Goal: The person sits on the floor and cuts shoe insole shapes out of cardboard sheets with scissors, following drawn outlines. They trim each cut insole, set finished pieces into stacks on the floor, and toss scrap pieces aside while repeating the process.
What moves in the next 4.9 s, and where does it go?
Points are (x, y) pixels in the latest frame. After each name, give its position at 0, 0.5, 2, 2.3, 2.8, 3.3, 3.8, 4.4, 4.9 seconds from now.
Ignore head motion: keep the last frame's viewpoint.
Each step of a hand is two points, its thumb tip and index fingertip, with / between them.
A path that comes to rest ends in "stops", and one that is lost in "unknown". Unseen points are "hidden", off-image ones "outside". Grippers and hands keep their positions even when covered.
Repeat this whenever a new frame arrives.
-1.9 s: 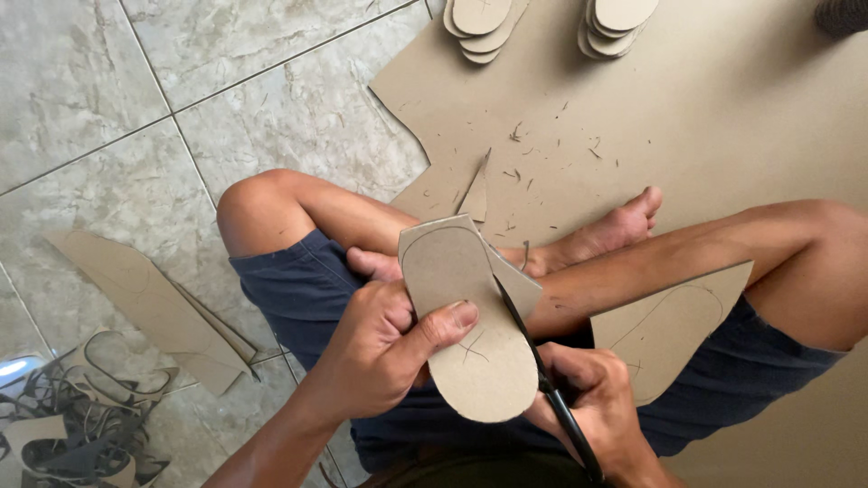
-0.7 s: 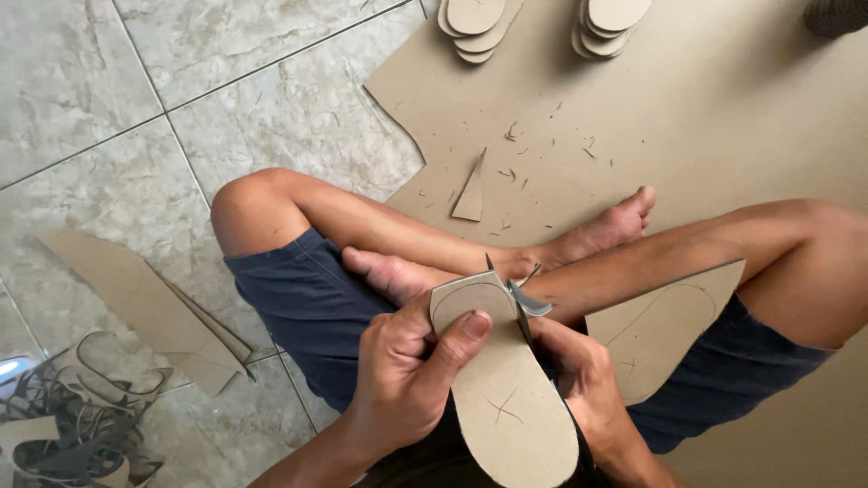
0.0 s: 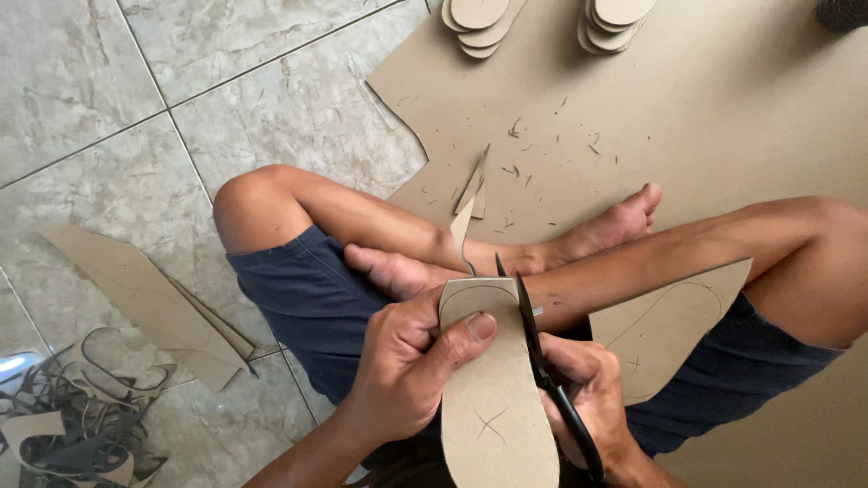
black scissors: (537, 359) (533, 362) (535, 341) (534, 356) (536, 359) (543, 368) (532, 376) (571, 348) (580, 330)
cardboard insole marked with X: (494, 385) (471, 391) (423, 347) (407, 344) (402, 344) (398, 340) (393, 318) (469, 345) (511, 303)
left hand: (487, 324)/(503, 317) (481, 334)/(494, 338) (473, 318)/(499, 312) (458, 317)/(479, 311) (460, 323)/(477, 329) (462, 345)/(472, 337) (461, 345)/(460, 343) (463, 310)/(474, 260) (503, 337)/(512, 319)
right hand: (515, 379)/(515, 361) (508, 391)/(515, 372) (520, 391)/(509, 339) (517, 408)/(505, 348) (529, 415)/(505, 356) (548, 431)/(509, 361) (537, 440)/(517, 387) (555, 404)/(526, 367) (531, 353)/(531, 324)

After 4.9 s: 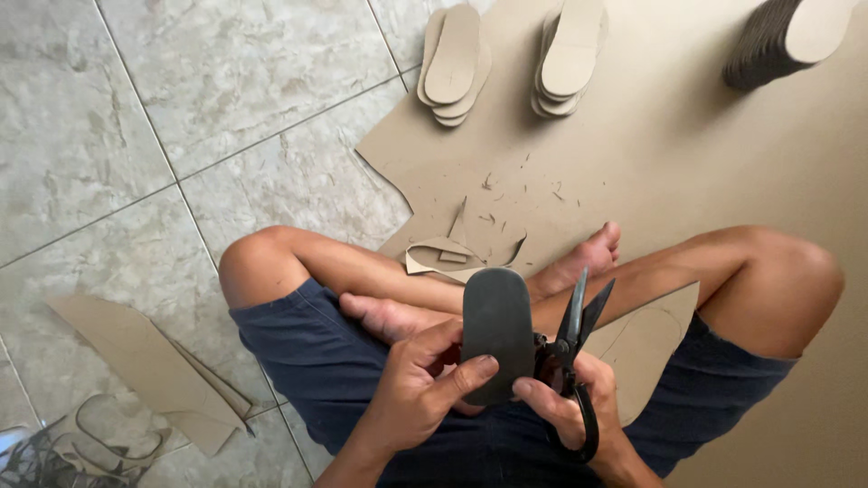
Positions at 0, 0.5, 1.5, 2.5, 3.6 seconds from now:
black scissors: (566, 358) (559, 336) (548, 319) (557, 343) (574, 335)
cardboard insole marked with X: (496, 335) (480, 305) (471, 312) (473, 365) (453, 81)
curled cardboard offcut strip: (437, 258) (437, 258) (437, 258) (437, 258) (476, 284)
left hand: (491, 366)/(499, 349) (475, 335)/(484, 315) (462, 329)/(467, 302) (463, 344)/(476, 317) (472, 295)/(464, 271)
right hand: (522, 384)/(520, 356) (533, 361)/(522, 353) (530, 338)/(515, 350) (533, 368)/(561, 344) (549, 351)/(558, 331)

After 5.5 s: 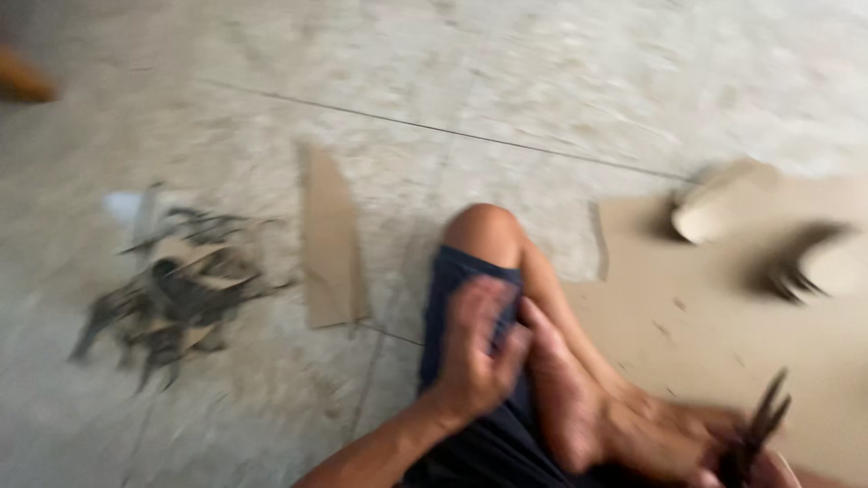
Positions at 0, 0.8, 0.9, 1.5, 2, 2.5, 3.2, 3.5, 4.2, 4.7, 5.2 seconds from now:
black scissors: (751, 441) outside (722, 481) outside outside outside outside outside outside (689, 474) (681, 472)
cardboard piece with traced insole outline: hidden (682, 359) (670, 384) (707, 450) (714, 474) (706, 475) (688, 479) (686, 462) (658, 446) (633, 384) (621, 384)
left hand: (520, 329)/(504, 290) (614, 385)/(621, 367) (619, 413)/(626, 399) (676, 393)/(681, 398) (681, 423)/(686, 421) (677, 421)/(680, 426) (671, 442)/(677, 452) (670, 433)/(664, 454) (662, 444)/(651, 462) (672, 464)/(685, 481) (649, 411)/(650, 452)
right hand: (702, 447)/(715, 422) outside/(682, 472) (664, 468)/(660, 454) outside/(611, 467) outside/(628, 454) outside/(613, 487) outside/(615, 481) outside outside/(614, 480) outside/(653, 450) outside/(639, 457)

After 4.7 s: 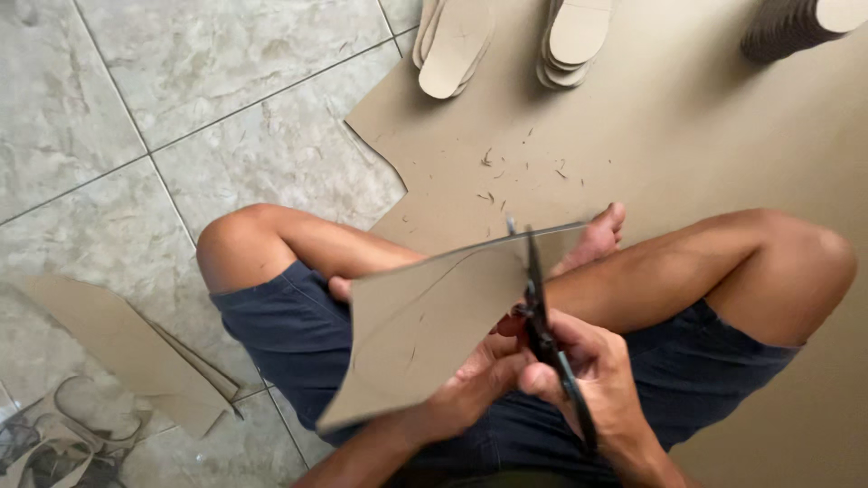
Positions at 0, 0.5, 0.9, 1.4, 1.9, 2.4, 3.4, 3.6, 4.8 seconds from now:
black scissors: (540, 332) (529, 340) (536, 357) (528, 360) (529, 369) (524, 371) (527, 369) (521, 370) (546, 393)
cardboard piece with traced insole outline: (427, 323) (404, 348) (396, 358) (382, 359) (376, 342) (377, 320) (416, 287) (418, 292) (462, 340)
left hand: (516, 343)/(542, 338) (469, 319)/(497, 346) (462, 335)/(487, 347) (452, 336)/(465, 339) (443, 338)/(450, 343) (440, 342)/(447, 319) (418, 292)/(425, 300) (422, 299)/(422, 313) (455, 335)/(461, 361)
right hand: (527, 378)/(514, 324) (526, 396)/(506, 339) (535, 414)/(507, 351) (532, 418)/(508, 361) (534, 434)/(501, 368) (536, 442)/(492, 368) (532, 433)/(522, 386) (530, 438)/(512, 387) (507, 407)/(516, 384)

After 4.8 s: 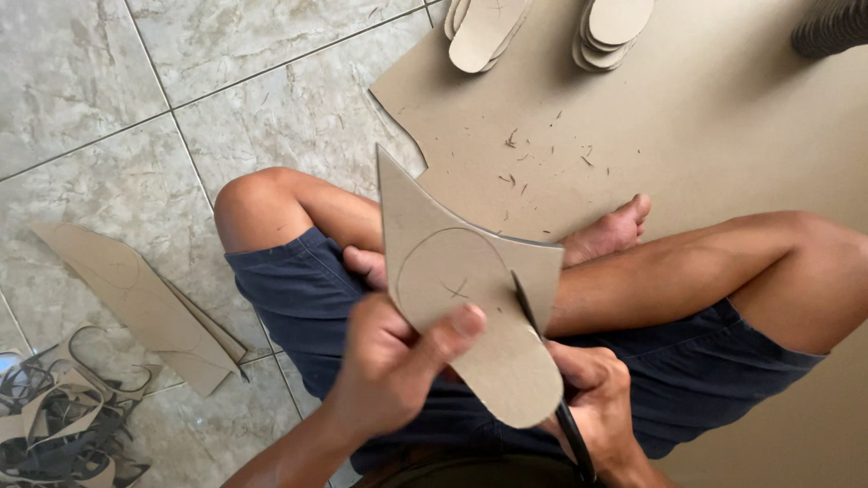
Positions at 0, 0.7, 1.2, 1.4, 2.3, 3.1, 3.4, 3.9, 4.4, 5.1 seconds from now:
black scissors: (552, 380) (543, 349) (546, 353) (550, 360) (545, 361) (545, 367) (537, 350) (538, 352) (538, 361) (536, 364)
cardboard piece with traced insole outline: (475, 319) (493, 362) (497, 371) (499, 375) (478, 385) (419, 377) (410, 321) (406, 337) stops
left hand: (469, 312)/(472, 340) (479, 327)/(496, 319) (488, 313)/(493, 310) (485, 315)/(491, 313) (486, 331)/(504, 328) (467, 277)/(485, 272) (458, 308)/(459, 277) (465, 320)/(484, 311) (468, 333)/(484, 327) (467, 357)/(474, 345)
right hand: (511, 391)/(522, 369) (512, 394)/(514, 353) (508, 387)/(514, 337) (513, 378)/(522, 361) (515, 389)/(521, 372) (519, 414)/(518, 382) (514, 396)/(508, 352) (536, 416)/(513, 365) (543, 423)/(522, 374) (544, 438)/(518, 359)

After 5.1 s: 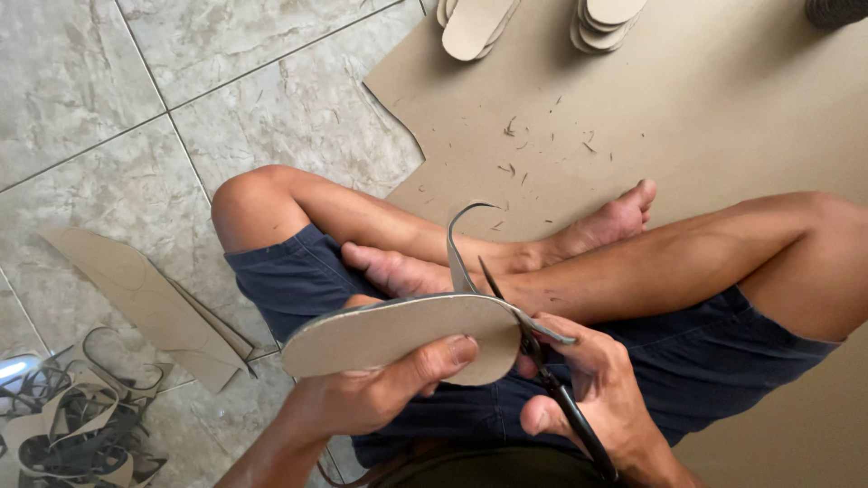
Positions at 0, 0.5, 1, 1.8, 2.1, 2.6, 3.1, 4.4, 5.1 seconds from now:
black scissors: (536, 355) (531, 368) (533, 369) (563, 315) (554, 304) (570, 291) (567, 296) (629, 252) (558, 185)
cardboard piece with traced insole outline: (400, 338) (395, 337) (399, 318) (482, 330) (513, 301) (497, 269) (500, 268) outside outside
pointed cardboard offcut strip: hidden hidden hidden (480, 224) (480, 224) (480, 224) (480, 224) (473, 238) (14, 329)
left hand: (462, 350)/(471, 338) (447, 358)/(461, 333) (433, 350)/(447, 325) (468, 300)/(489, 275) (494, 324)/(502, 287) (472, 281)/(486, 254) (427, 252)/(491, 248) (503, 347)/(524, 285) (100, 334)/(48, 343)
right hand: (543, 430)/(518, 350) (532, 445)/(519, 382) (544, 457)/(534, 390) (522, 360)/(516, 344) (543, 313)/(515, 331) (525, 320)/(517, 301) (520, 317)/(521, 293) (611, 264)/(570, 251) (508, 195)/(509, 183)

